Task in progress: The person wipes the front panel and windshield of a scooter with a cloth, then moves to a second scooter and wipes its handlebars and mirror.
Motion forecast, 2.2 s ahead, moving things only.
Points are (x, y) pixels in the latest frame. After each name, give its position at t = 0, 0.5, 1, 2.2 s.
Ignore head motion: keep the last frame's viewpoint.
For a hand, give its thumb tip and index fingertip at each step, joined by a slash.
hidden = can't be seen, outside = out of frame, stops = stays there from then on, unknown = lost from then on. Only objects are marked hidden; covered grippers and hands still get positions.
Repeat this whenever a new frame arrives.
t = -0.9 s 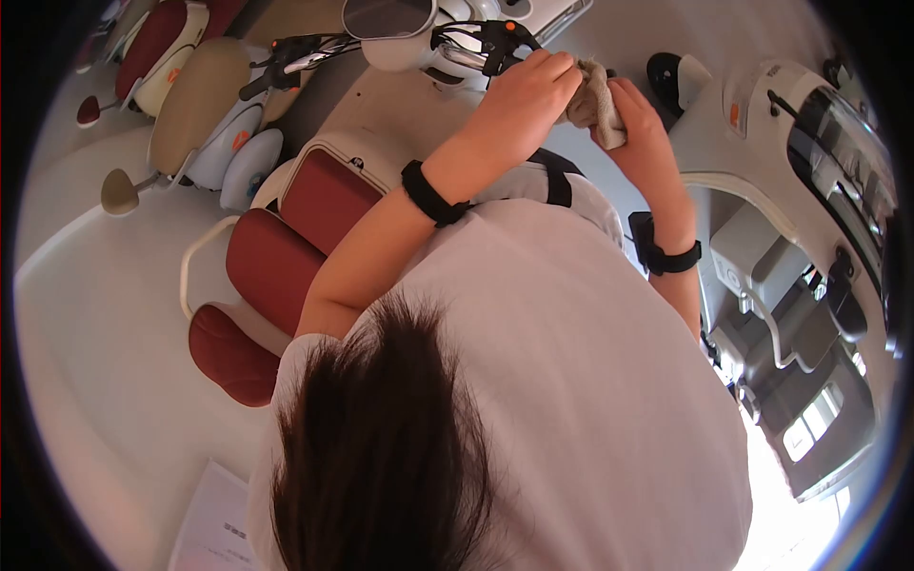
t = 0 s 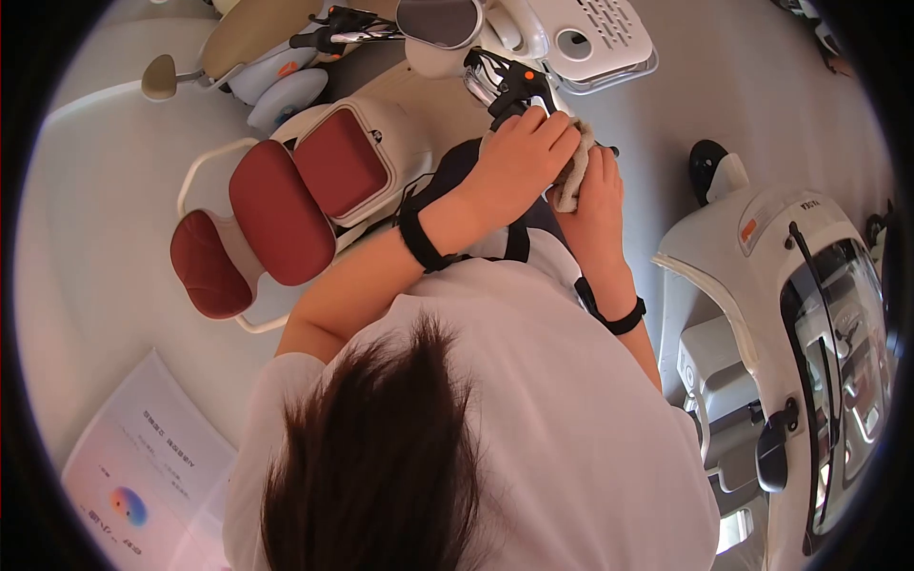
beige cleaning cloth: (574, 168) (576, 160) (574, 160) (593, 161)
right hand: (551, 187)/(575, 151) (544, 180)/(575, 145) (546, 180)/(572, 145) (567, 172)/(585, 159)

